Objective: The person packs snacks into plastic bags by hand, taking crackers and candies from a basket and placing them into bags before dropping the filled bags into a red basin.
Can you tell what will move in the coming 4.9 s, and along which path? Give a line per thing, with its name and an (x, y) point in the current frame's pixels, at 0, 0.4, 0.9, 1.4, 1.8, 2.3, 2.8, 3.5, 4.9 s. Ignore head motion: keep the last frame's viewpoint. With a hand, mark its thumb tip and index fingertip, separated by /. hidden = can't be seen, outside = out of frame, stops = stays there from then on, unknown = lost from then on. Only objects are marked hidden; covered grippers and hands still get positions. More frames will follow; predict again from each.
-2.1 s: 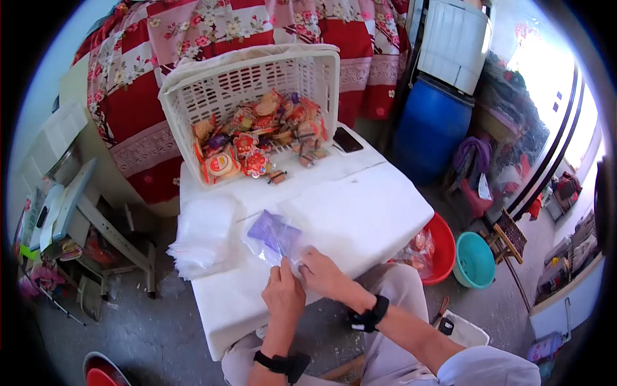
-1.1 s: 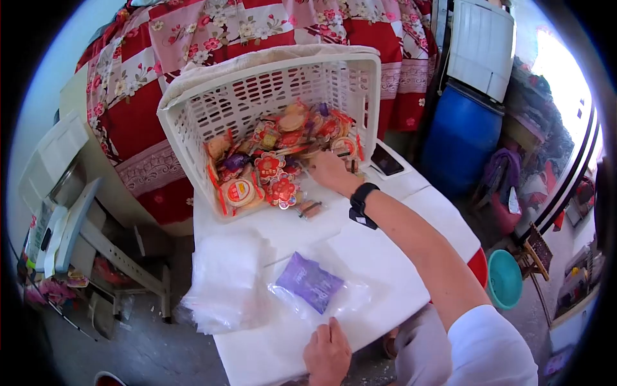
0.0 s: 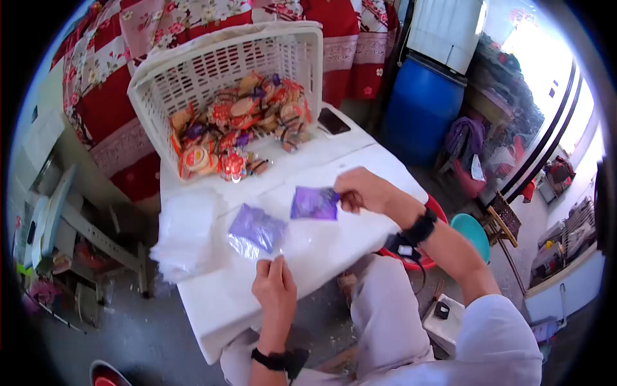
clear plastic bag with purple packets: (264, 234) (271, 245) (272, 247) (273, 250) (274, 250) (274, 252) (277, 253) (288, 254) (301, 260)
purple snack packet: (314, 204) (330, 266) (304, 248) (279, 255) (282, 252) (286, 258) (287, 259) (301, 253) (312, 262)
left hand: (284, 263)/(283, 255) (296, 267)/(296, 260) (304, 273)/(301, 259) (296, 278)/(297, 268) (291, 278)/(287, 268) (289, 281)/(290, 272) (301, 287)/(297, 275) (314, 283)/(315, 273) (324, 285)/(326, 281)
right hand: (338, 184)/(339, 195) (350, 251)/(351, 259) (327, 253)/(321, 256) (307, 272)/(305, 282) (298, 274)/(296, 281) (302, 279)/(295, 284) (319, 238)/(327, 233) (317, 262)/(319, 262) (335, 248)/(333, 259)

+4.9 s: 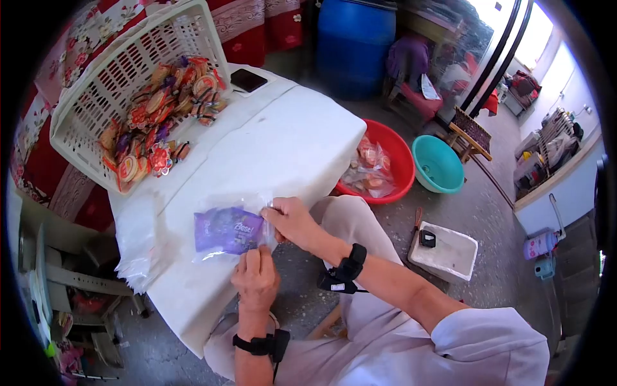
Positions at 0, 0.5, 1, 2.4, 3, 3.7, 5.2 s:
clear plastic bag with purple packets: (231, 232) (266, 224) (420, 157) hidden hidden hidden hidden
purple snack packet: (244, 231) (270, 222) hidden hidden hidden hidden hidden
clear plastic bag for small cakes: hidden hidden hidden (134, 242) (176, 216) (205, 209) (202, 218)
left hand: (264, 251)/(264, 246) (295, 262)/(271, 239) (268, 245)/(252, 229) (154, 271)/(154, 269) (187, 248)/(178, 241) (225, 249)/(220, 237) (218, 253)/(214, 243)
right hand: (263, 208)/(267, 221) (294, 206)/(296, 221) (421, 139)/(417, 149) (139, 252)/(146, 244) (208, 224)/(211, 223) (229, 187)/(232, 176) (227, 179)/(235, 168)

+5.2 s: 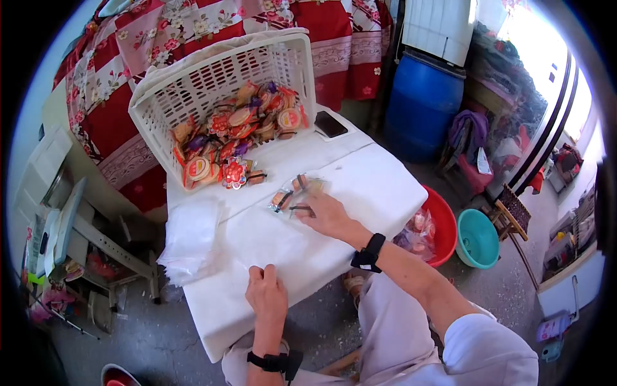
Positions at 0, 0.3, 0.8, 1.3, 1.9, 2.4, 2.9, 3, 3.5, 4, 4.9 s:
small wrapped yellow cake: (303, 209) (311, 228) (300, 257) (254, 226) stops
small wrapped yellow cake: (281, 200) (281, 200) (281, 200) (281, 200) (281, 200) (281, 200) (280, 201) (280, 202) (306, 255) (273, 259) (242, 238)
left hand: (273, 276)/(273, 267) (275, 268)/(273, 262) (276, 266)/(275, 257) (282, 269)/(282, 256) (271, 275)/(269, 262) (274, 279)/(268, 274) (268, 285)/(266, 281) (268, 284)/(266, 281) (269, 275)/(268, 276) (278, 278)/(275, 268) (273, 279)/(266, 263)
right hand: (299, 213)/(308, 206) (317, 216)/(308, 225) (306, 248)/(310, 249) (312, 262)/(299, 251) (291, 261)/(300, 262) (283, 264)/(291, 258) (284, 198)/(279, 195) (284, 202)/(278, 199) (311, 255)/(314, 261) (284, 258)/(286, 268) (276, 275)/(275, 270)

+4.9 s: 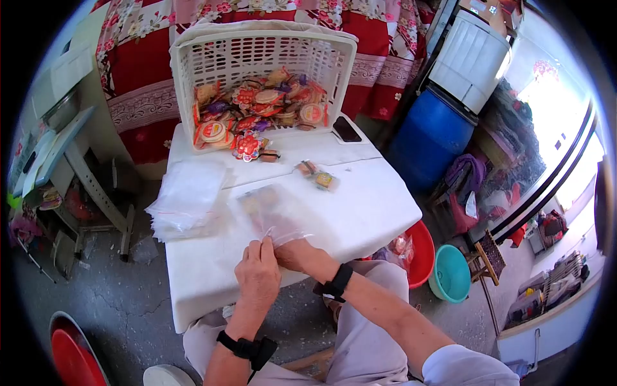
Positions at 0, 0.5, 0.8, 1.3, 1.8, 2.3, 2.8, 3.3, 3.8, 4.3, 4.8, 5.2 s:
small wrapped yellow cake: (307, 169) (305, 167) (300, 165) (313, 256) (283, 227) (285, 217) stops
small wrapped yellow cake: (325, 180) (325, 180) (325, 180) (325, 180) (325, 180) (325, 180) (328, 186) (335, 218) (299, 223) (265, 227) stops
left hand: (270, 254)/(269, 235) (275, 258)/(275, 243) (276, 256)/(277, 248) (274, 247)/(274, 246) (281, 251)/(280, 242) (277, 255)/(278, 241) (278, 252)/(277, 242) (281, 249)/(279, 243) (280, 248)/(281, 238) (276, 258)/(275, 244) (283, 264)/(280, 253) (277, 267)/(278, 263)
right hand: (270, 252)/(270, 247) (312, 171)/(314, 169) (300, 173)/(306, 171) (320, 245)/(316, 253) (309, 257)/(309, 242) (282, 258)/(285, 244) (333, 185)/(330, 174) (333, 224)/(337, 211) (284, 245)/(286, 235) (286, 256)/(281, 248) (308, 246)/(303, 230) (326, 252)/(328, 239)

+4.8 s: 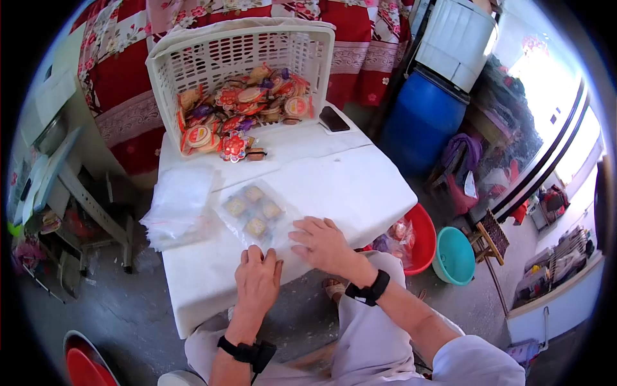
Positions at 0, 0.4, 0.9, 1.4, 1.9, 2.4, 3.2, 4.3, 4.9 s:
clear plastic bag for small cakes: (258, 215) (263, 219) (334, 273) (436, 246) (400, 241) hidden hidden hidden hidden
small wrapped yellow cake: (253, 194) (253, 194) (304, 257) hidden hidden hidden hidden hidden hidden
small wrapped yellow cake: (235, 206) (235, 206) (298, 282) hidden hidden hidden hidden hidden hidden
small wrapped yellow cake: (271, 209) (271, 209) (333, 259) hidden hidden hidden hidden hidden hidden
small wrapped yellow cake: (255, 227) (255, 227) (318, 279) hidden hidden hidden hidden hidden hidden
empty clear plastic bag: hidden hidden hidden hidden hidden (179, 205) (221, 207) (249, 223) (247, 225)
left hand: (276, 263)/(272, 252) (271, 266)/(271, 262) (340, 305)/(340, 300) (311, 268)/(309, 265) (298, 257)/(293, 261) (197, 238)/(201, 255) (233, 239)/(226, 221) (249, 237)/(250, 232) (277, 246)/(276, 243)
right hand: (300, 242)/(293, 227) (319, 247)/(321, 233) (356, 273)/(346, 269) (449, 240)/(446, 234) (379, 252)/(372, 252) (185, 210)/(190, 195) (240, 189)/(236, 189) (251, 275)/(241, 256) (291, 230)/(284, 238)

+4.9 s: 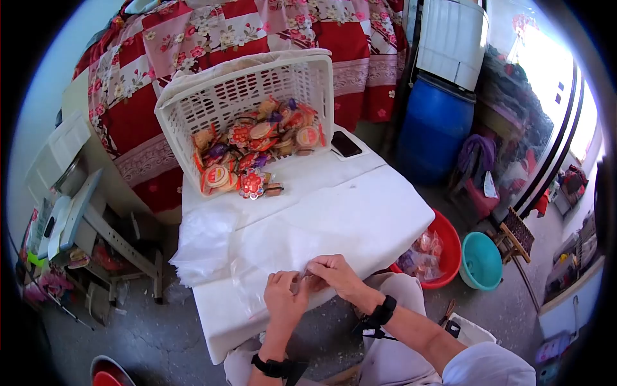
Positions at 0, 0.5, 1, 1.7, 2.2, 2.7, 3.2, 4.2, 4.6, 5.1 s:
white plastic basket: (248, 120) (248, 120) (248, 120) (245, 120) (247, 117) (258, 103) (245, 116) (244, 123) stops
empty clear plastic bag: (270, 261) (275, 259) (276, 261) (270, 255) (271, 256) (272, 255) (272, 268) (256, 281) (262, 276) (269, 273)
red flower-shaped snack packet: (252, 184) (252, 184) (252, 184) (252, 184) (252, 184) (252, 184) (252, 184) (247, 213) (245, 226) (267, 191)
left hand: (300, 277)/(298, 274) (286, 273)/(286, 278) (281, 282)/(282, 274) (298, 283)/(296, 272) (299, 280)/(295, 276) (297, 278)/(293, 273) (299, 280)/(295, 276) stops
right hand: (311, 262)/(305, 270) (307, 266)/(307, 273) (312, 256)/(316, 271) (266, 72)/(261, 56) (265, 74)/(266, 68) (297, 112)/(292, 97) (263, 70)/(265, 69) (187, 232)/(179, 221) (232, 217)/(223, 208) (220, 227)/(217, 218)

